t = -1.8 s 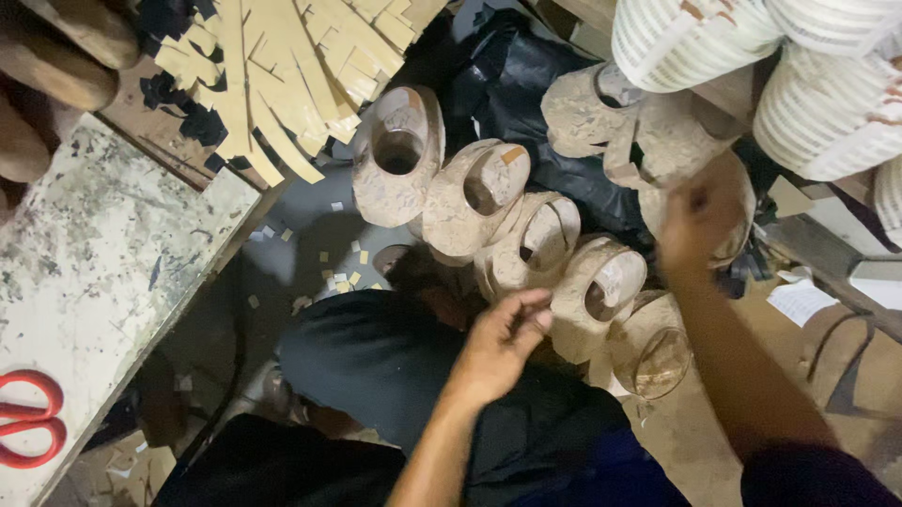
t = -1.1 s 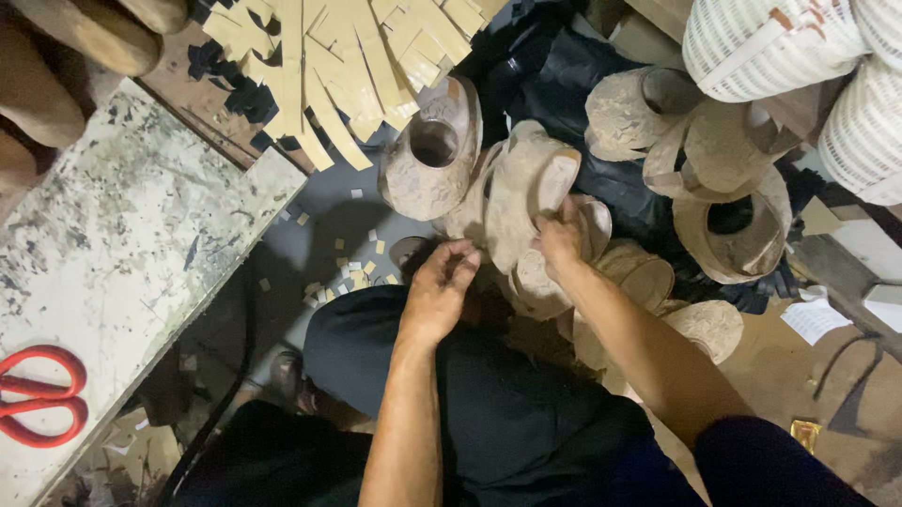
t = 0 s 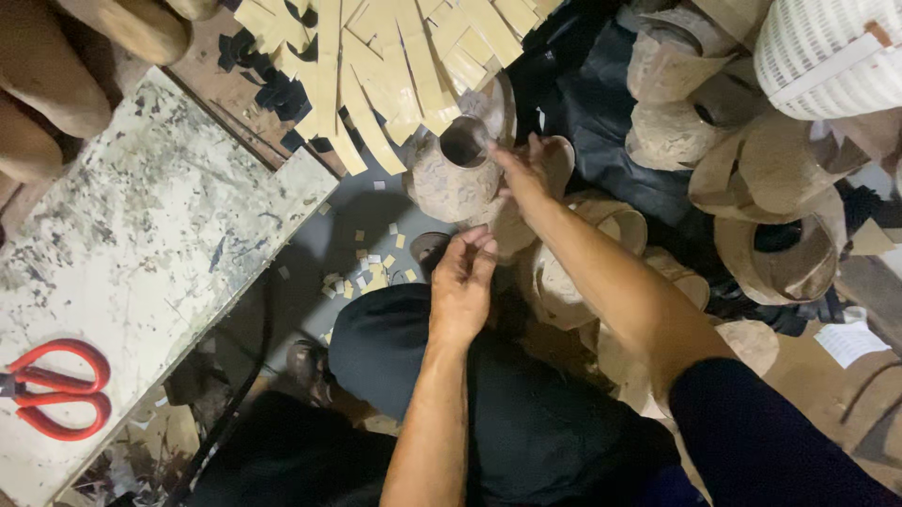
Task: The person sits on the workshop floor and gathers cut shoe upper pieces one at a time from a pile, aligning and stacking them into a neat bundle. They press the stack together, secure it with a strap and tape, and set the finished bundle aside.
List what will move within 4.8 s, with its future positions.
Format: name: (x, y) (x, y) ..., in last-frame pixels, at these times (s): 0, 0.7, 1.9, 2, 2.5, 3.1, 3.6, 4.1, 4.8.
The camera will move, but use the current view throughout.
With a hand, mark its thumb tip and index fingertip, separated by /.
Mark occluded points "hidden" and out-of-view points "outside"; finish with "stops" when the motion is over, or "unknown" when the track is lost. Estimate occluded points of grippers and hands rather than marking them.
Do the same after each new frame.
stack of beige shoe uppers: hidden hidden (724, 353) (724, 356) (798, 366) (729, 364) (719, 356) (805, 475) (685, 429)
beige shoe upper piece: (459, 158) (491, 168) stops
beige shoe upper piece: hidden hidden hidden hidden hidden (777, 358) outside outside hidden
left hand: (508, 248)/(503, 231) (569, 259)/(563, 243) (617, 308)/(609, 291) (621, 316)/(612, 299) (749, 416)/(718, 370) (702, 382)/(710, 365) (640, 377)/(664, 366) (702, 454)/(763, 423) (667, 490)/(650, 425)
right hand: (493, 143)/(536, 127) (724, 215)/(721, 210) (716, 355)/(735, 321) (698, 381)/(723, 334) (880, 371)/(859, 337) (803, 384)/(814, 340) outside outside (730, 474)/(702, 432)

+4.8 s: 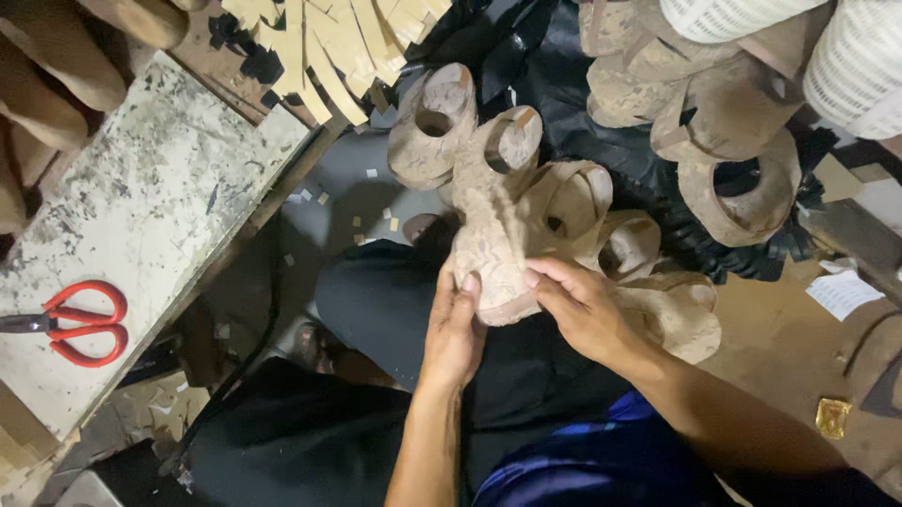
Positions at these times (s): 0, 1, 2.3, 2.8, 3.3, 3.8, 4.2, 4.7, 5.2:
stack of beige shoe uppers: (493, 246) (537, 235) (515, 271) (525, 235) (508, 291) (508, 281) (478, 257) (520, 239) (428, 219)
beige shoe upper piece: (665, 317) (650, 322) (636, 205) (778, 135) (544, 237) (564, 245) (550, 213) hidden hidden
left hand: (469, 280)/(476, 252) (501, 245)/(518, 227) (476, 269)/(499, 247) (416, 251)/(454, 232) (462, 256)/(492, 238) (467, 258)/(489, 234) (430, 250)/(454, 223) (456, 246)/(496, 239) (388, 242)/(407, 209)
right hand: (531, 279)/(524, 261) (660, 318)/(655, 303) (715, 142)/(684, 106) (819, 144)/(842, 98) (588, 233)/(570, 200) (558, 245)/(546, 231) (540, 274)/(514, 259) (507, 281)/(487, 273) (604, 152)/(595, 142)

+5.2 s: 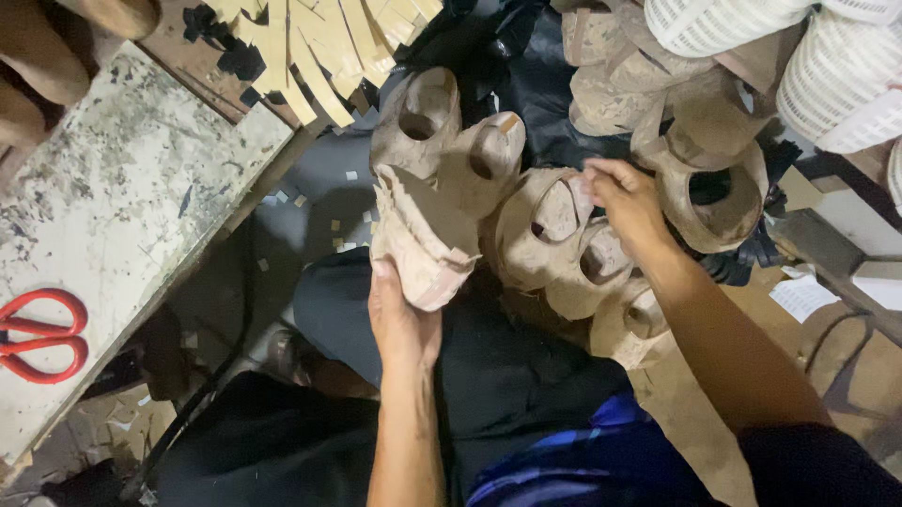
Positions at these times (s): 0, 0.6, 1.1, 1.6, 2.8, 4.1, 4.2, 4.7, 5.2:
stack of beige shoe uppers: (423, 239) (446, 212) (460, 224) (479, 251) (382, 302) (387, 272) (378, 284) (376, 287) (359, 301)
beige shoe upper piece: (543, 225) (548, 194) (564, 225) (584, 201) hidden hidden hidden hidden hidden
beige shoe upper piece: hidden hidden hidden hidden (504, 290) (528, 138) (432, 206) hidden hidden
left hand: (383, 264)/(400, 228) (401, 235)/(423, 208) (406, 246)/(431, 217) (416, 257)/(454, 239) (317, 389)/(354, 361) (354, 361)/(379, 309) (365, 362)/(381, 312) (374, 368)/(365, 320) (323, 395)/(341, 353)
right hand: (594, 172)/(584, 161) (593, 156)/(600, 157) (593, 171)/(577, 148) (511, 277)/(530, 194) (514, 290)/(507, 277) (542, 174)/(529, 160) (455, 253)/(448, 226) (422, 386)/(405, 319) (434, 328)/(422, 305)

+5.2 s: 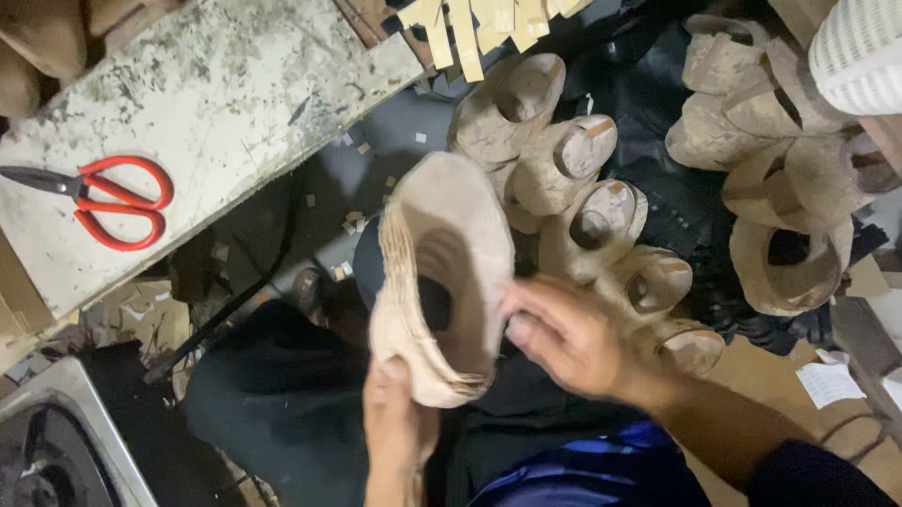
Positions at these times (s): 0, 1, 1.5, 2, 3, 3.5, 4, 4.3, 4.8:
stack of beige shoe uppers: (443, 279) (456, 245) (449, 241) (458, 222) (464, 232) (504, 245) (568, 284) (591, 276) (571, 280)
beige shoe upper piece: hidden hidden hidden hidden (696, 227) outside (764, 261) (871, 300) (810, 359)
beige shoe upper piece: hidden hidden hidden hidden (625, 234) (732, 211) (658, 228) (717, 213) (662, 227)
left hand: (391, 361)/(408, 324) (402, 319)/(436, 306) (394, 314)/(439, 315) (402, 284)/(445, 288) (408, 297)/(448, 290) (461, 284)/(491, 264) (541, 295)/(588, 286) (548, 300)/(590, 282) (542, 294)/(592, 278)
right hand: (522, 329)/(512, 302) (610, 184)/(610, 128) (611, 153)/(612, 147) (566, 149)/(563, 157) (718, 230)/(706, 229) (876, 176)/outside (706, 252)/(701, 238) (765, 233)/(755, 226) (716, 298)/(684, 278)

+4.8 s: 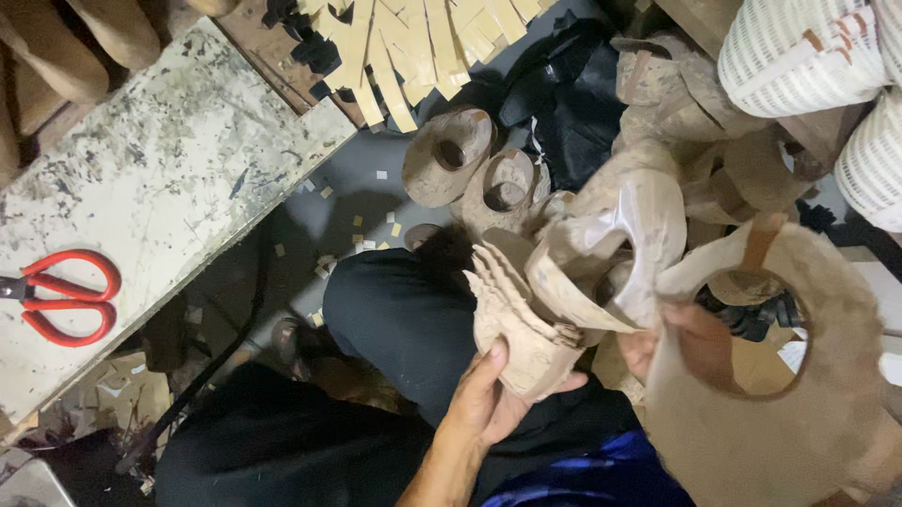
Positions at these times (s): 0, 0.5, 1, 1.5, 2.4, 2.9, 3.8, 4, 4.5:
stack of beige shoe uppers: (521, 321) (450, 320) (438, 354) (414, 370) (397, 325) (463, 273) (442, 285) (420, 296) (416, 293)
beige shoe upper piece: (761, 366) (677, 316) (603, 265) (584, 209) (584, 186) (631, 181) (486, 231) (491, 247) hidden
beige shoe upper piece: (609, 251) (540, 281) (553, 374) (525, 400) (476, 327) hidden hidden hidden hidden
left hand: (493, 341)/(544, 314) (432, 374)/(460, 333) (413, 455)/(438, 398) (397, 465)/(423, 406) (442, 436)/(439, 382) (426, 336)/(462, 300) (438, 359)/(445, 311) (456, 371)/(457, 354) (405, 402)/(423, 343)
right hand: (669, 314)/(636, 298) (665, 283)/(664, 279) (636, 256)/(649, 231) (616, 215)/(616, 193) (596, 254)/(587, 236) (658, 241)/(647, 232) (498, 336)/(493, 331) (533, 321)/(512, 312) (464, 355)/(481, 360)

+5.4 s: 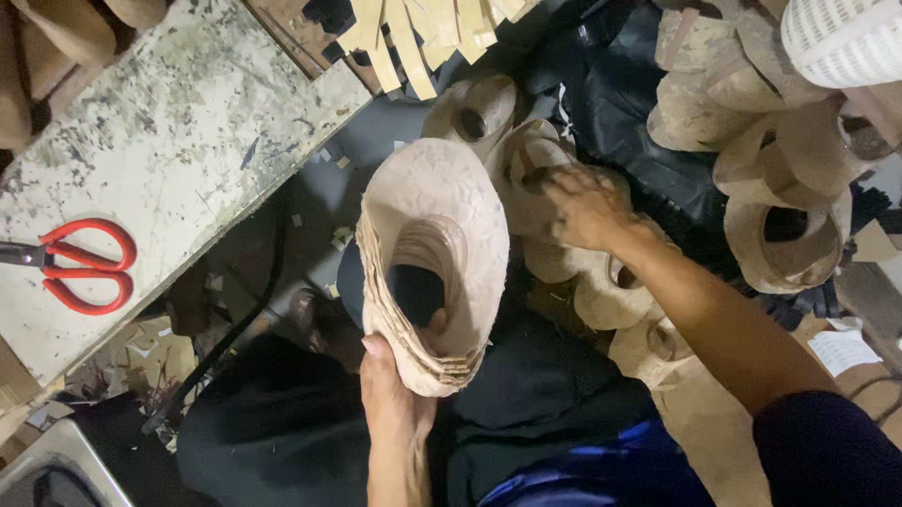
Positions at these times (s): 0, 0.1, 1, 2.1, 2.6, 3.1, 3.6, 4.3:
stack of beige shoe uppers: (431, 265) (433, 259) (485, 246) (468, 274) (454, 289) (445, 288) (464, 251) (449, 270)
beige shoe upper piece: (561, 194) (562, 192) (558, 214) (690, 179) (532, 216) (451, 248) hidden hidden
left hand: (358, 339)/(417, 329) (362, 333)/(415, 320) (508, 340)/(493, 294) (382, 338)/(444, 305) (409, 357)/(444, 301) (407, 345)/(435, 290) (443, 355)/(449, 302) (390, 360)/(445, 330)
right hand: (551, 225)/(539, 175) (560, 238)/(553, 200) (542, 269)/(539, 219) (839, 97)/(790, 82) (571, 164)/(564, 158) (523, 319)/(511, 272) (492, 332)/(499, 335) (628, 193)/(619, 182)

